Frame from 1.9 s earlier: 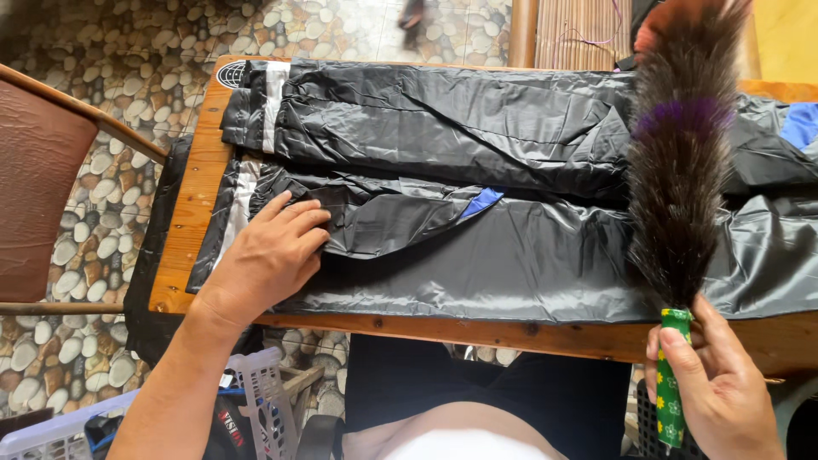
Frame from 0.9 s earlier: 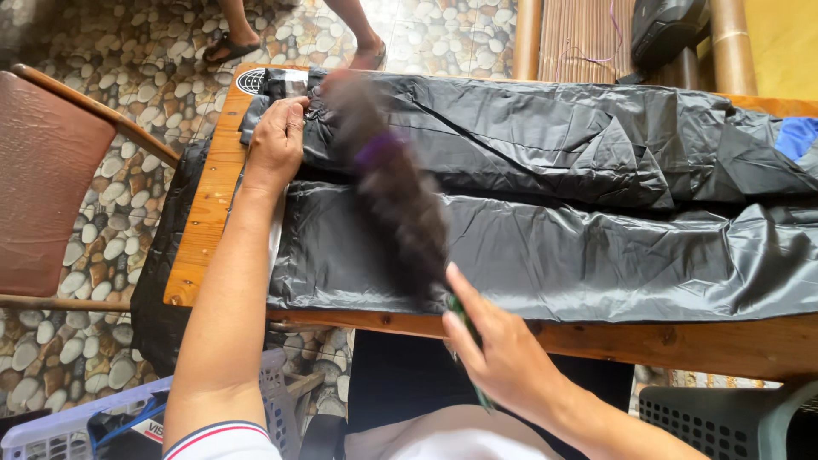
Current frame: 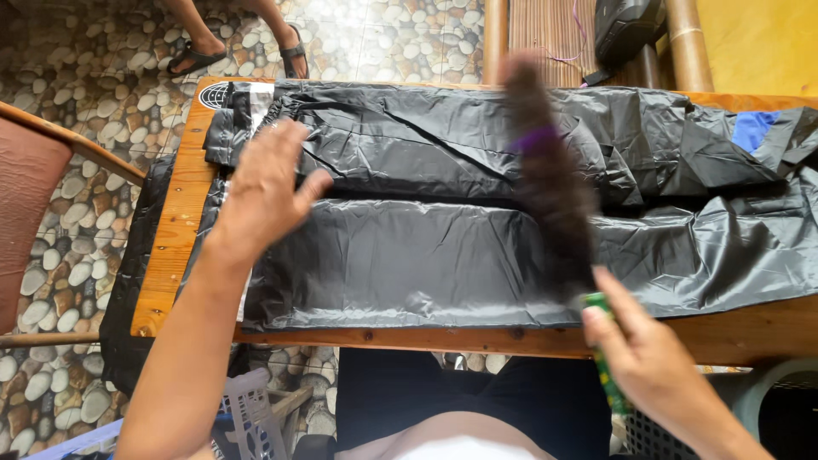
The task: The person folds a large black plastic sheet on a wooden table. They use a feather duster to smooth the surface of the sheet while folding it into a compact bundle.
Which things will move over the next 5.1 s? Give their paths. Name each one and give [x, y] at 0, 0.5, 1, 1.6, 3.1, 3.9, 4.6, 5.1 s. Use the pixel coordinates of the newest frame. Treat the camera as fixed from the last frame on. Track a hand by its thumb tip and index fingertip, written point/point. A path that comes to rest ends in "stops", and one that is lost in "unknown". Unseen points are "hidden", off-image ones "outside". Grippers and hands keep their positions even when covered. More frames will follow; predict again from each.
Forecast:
black plastic sheet with silver stripe: [505, 204] [510, 210] [501, 197] [500, 166] [485, 153] [526, 148] [488, 152] [494, 156]
feather duster with green handle: [562, 224] [761, 216] outside outside [810, 239] [378, 251] [586, 191] outside
left hand: [331, 186]/[312, 135] [379, 333]/[387, 305] [372, 273]/[375, 261] [358, 131]/[337, 130] [394, 118]/[373, 114] [259, 120]/[255, 113] [314, 156]/[286, 119] [321, 146]/[296, 109]
right hand: [593, 318]/[600, 270] [731, 321]/[745, 305] [791, 300]/outside outside [761, 340]/[787, 296] [437, 341]/[428, 282] [621, 285]/[619, 240] outside

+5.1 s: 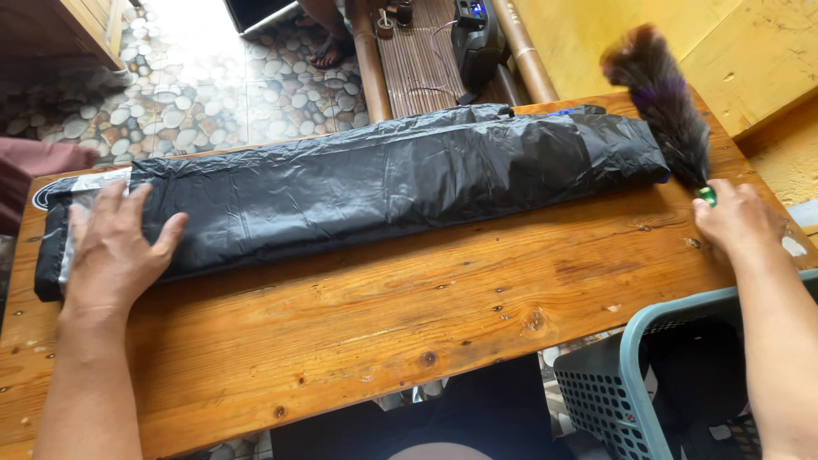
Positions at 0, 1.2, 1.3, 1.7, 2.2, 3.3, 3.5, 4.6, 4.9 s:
black plastic sheet with silver stripe: [371, 189] [385, 211] [387, 217] [366, 220] [369, 230] [369, 232] [395, 222] [367, 222] [332, 224]
left hand: [183, 219]/[148, 187] [392, 171]/[368, 144] [428, 171]/[406, 140] [482, 166]/[461, 144] [470, 165]/[463, 154] [462, 161]/[466, 152] [465, 161]/[468, 151] [167, 241]/[136, 209] [169, 240]/[139, 209]
right hand: [699, 198]/[712, 184] [552, 151]/[556, 123] [531, 154]/[535, 133] [528, 148]/[540, 140] [486, 171]/[484, 142] [667, 107]/[637, 108] [518, 152]/[518, 126] [486, 160]/[478, 147] [321, 214]/[321, 176]

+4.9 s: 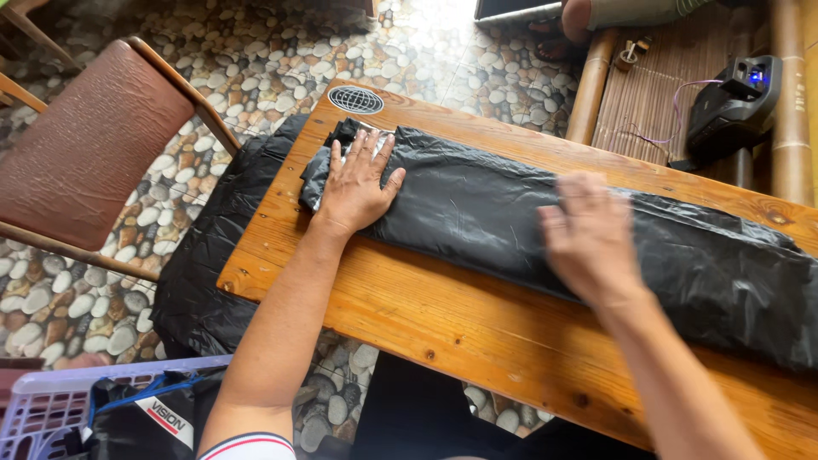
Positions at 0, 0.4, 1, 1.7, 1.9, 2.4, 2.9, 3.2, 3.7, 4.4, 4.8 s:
black plastic sheet with silver stripe: [543, 227] [542, 234] [554, 238] [561, 236] [561, 236] [561, 238] [601, 243] [601, 244] [611, 245] [624, 246] [633, 247]
left hand: [404, 172]/[393, 138] [397, 169]/[393, 134] [322, 208]/[290, 210] [380, 205]/[344, 188] [395, 198]/[341, 176] [379, 211]/[359, 190] [392, 229]/[417, 184] [399, 247]/[427, 198] [466, 185]/[462, 151] [447, 203]/[458, 167] [423, 159]/[423, 128]
right hand: [545, 215]/[561, 181] [392, 191]/[402, 163] [392, 193]/[401, 166] [395, 198]/[400, 165] [396, 198]/[400, 167] [397, 197]/[403, 166] [467, 147]/[448, 146] [452, 159]/[476, 143] [468, 162]/[477, 142] [428, 188]/[451, 163] [436, 190]/[451, 163]

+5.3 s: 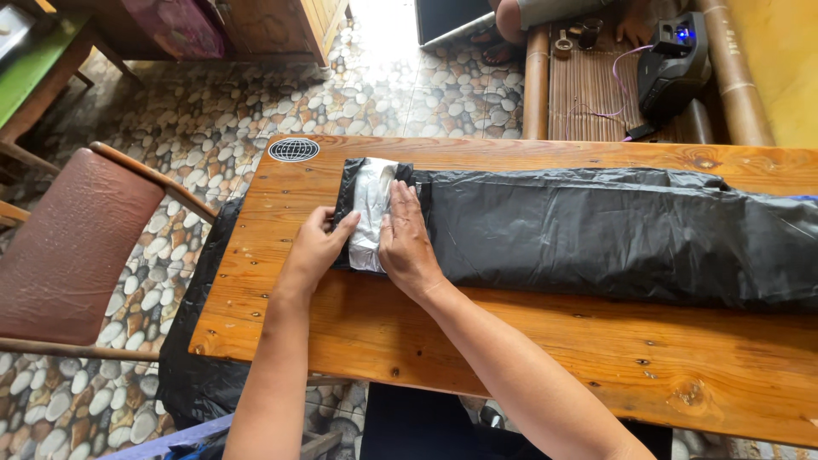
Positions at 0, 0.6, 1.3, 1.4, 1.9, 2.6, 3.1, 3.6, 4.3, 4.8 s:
black plastic sheet with silver stripe: [582, 233] [585, 235] [603, 237] [603, 236] [622, 239] [630, 239] [630, 236] [636, 237] [619, 237] [612, 236]
left hand: [357, 214]/[345, 213] [402, 234]/[367, 214] [396, 245]/[379, 222] [404, 251]/[385, 212] [430, 271]/[430, 218] [434, 282]/[452, 229] [465, 202]/[465, 173] [468, 206]/[465, 175] [436, 177]/[423, 168] [429, 173]/[428, 185]
right hand: [386, 218]/[391, 186] [404, 208]/[405, 176] [425, 174]/[420, 166] [435, 164]/[425, 166] [433, 172]/[455, 171] [470, 198]/[488, 168] [472, 205]/[490, 174] [494, 219]/[494, 190] [482, 227]/[487, 186] [484, 227]/[488, 186]

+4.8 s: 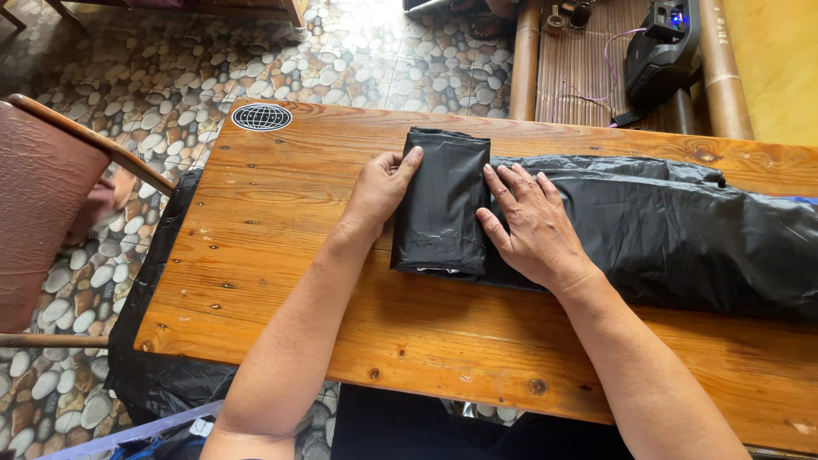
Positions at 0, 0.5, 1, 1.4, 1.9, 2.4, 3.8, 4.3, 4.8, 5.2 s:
black plastic sheet with silver stripe: [613, 230] [609, 229] [622, 234] [629, 232] [647, 237] [661, 237] [649, 230] [636, 226] stops
left hand: [418, 151]/[415, 164] [421, 155]/[415, 162] [488, 210]/[484, 177] [491, 224]/[483, 182] [487, 225]/[481, 183] [492, 216]/[484, 178] [508, 201]/[513, 161] [447, 146]/[437, 120] [432, 138]/[421, 153] [436, 147]/[408, 149]
right hand: [478, 214]/[484, 169] [464, 225]/[485, 169] [488, 209]/[490, 170] [504, 198]/[503, 159] [492, 221]/[493, 191] [536, 199]/[543, 166] [510, 238]/[515, 221] [485, 253]/[479, 225] [484, 258]/[479, 230] [484, 260]/[479, 232]

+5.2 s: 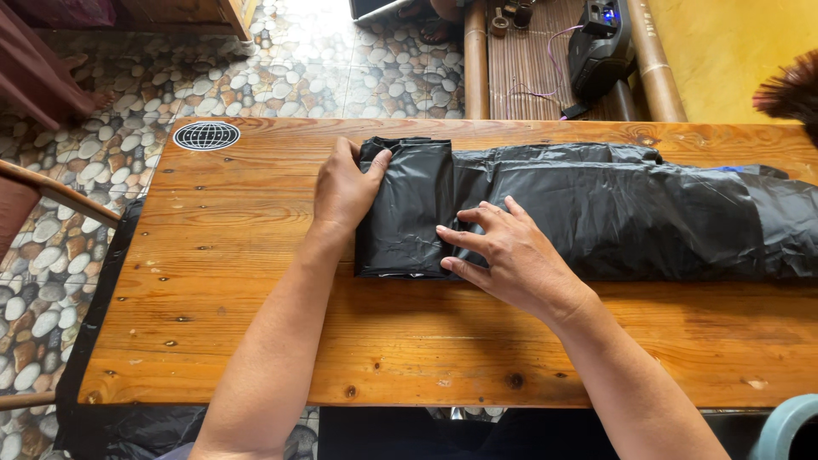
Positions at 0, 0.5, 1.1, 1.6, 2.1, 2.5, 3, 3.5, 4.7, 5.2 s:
black plastic sheet with silver stripe: [588, 213] [601, 217] [602, 216] [573, 217] [582, 217] [581, 214] [584, 216] [589, 214] [635, 226] [628, 213]
left hand: [389, 153]/[361, 158] [455, 207]/[452, 187] [463, 218]/[452, 186] [466, 221]/[455, 190] [465, 211]/[449, 174] [424, 196]/[440, 161] [389, 167]/[357, 167] [402, 172]/[379, 175] [464, 242]/[482, 177] [475, 263]/[494, 203]
right hand: [447, 262]/[439, 235] [459, 253]/[449, 229] [498, 219]/[493, 198] [702, 237]/[711, 224] [672, 289]/[688, 276] [457, 289]/[459, 245] [426, 294]/[426, 246] [450, 217]/[448, 197] [502, 217]/[494, 186] [505, 192]/[512, 153]

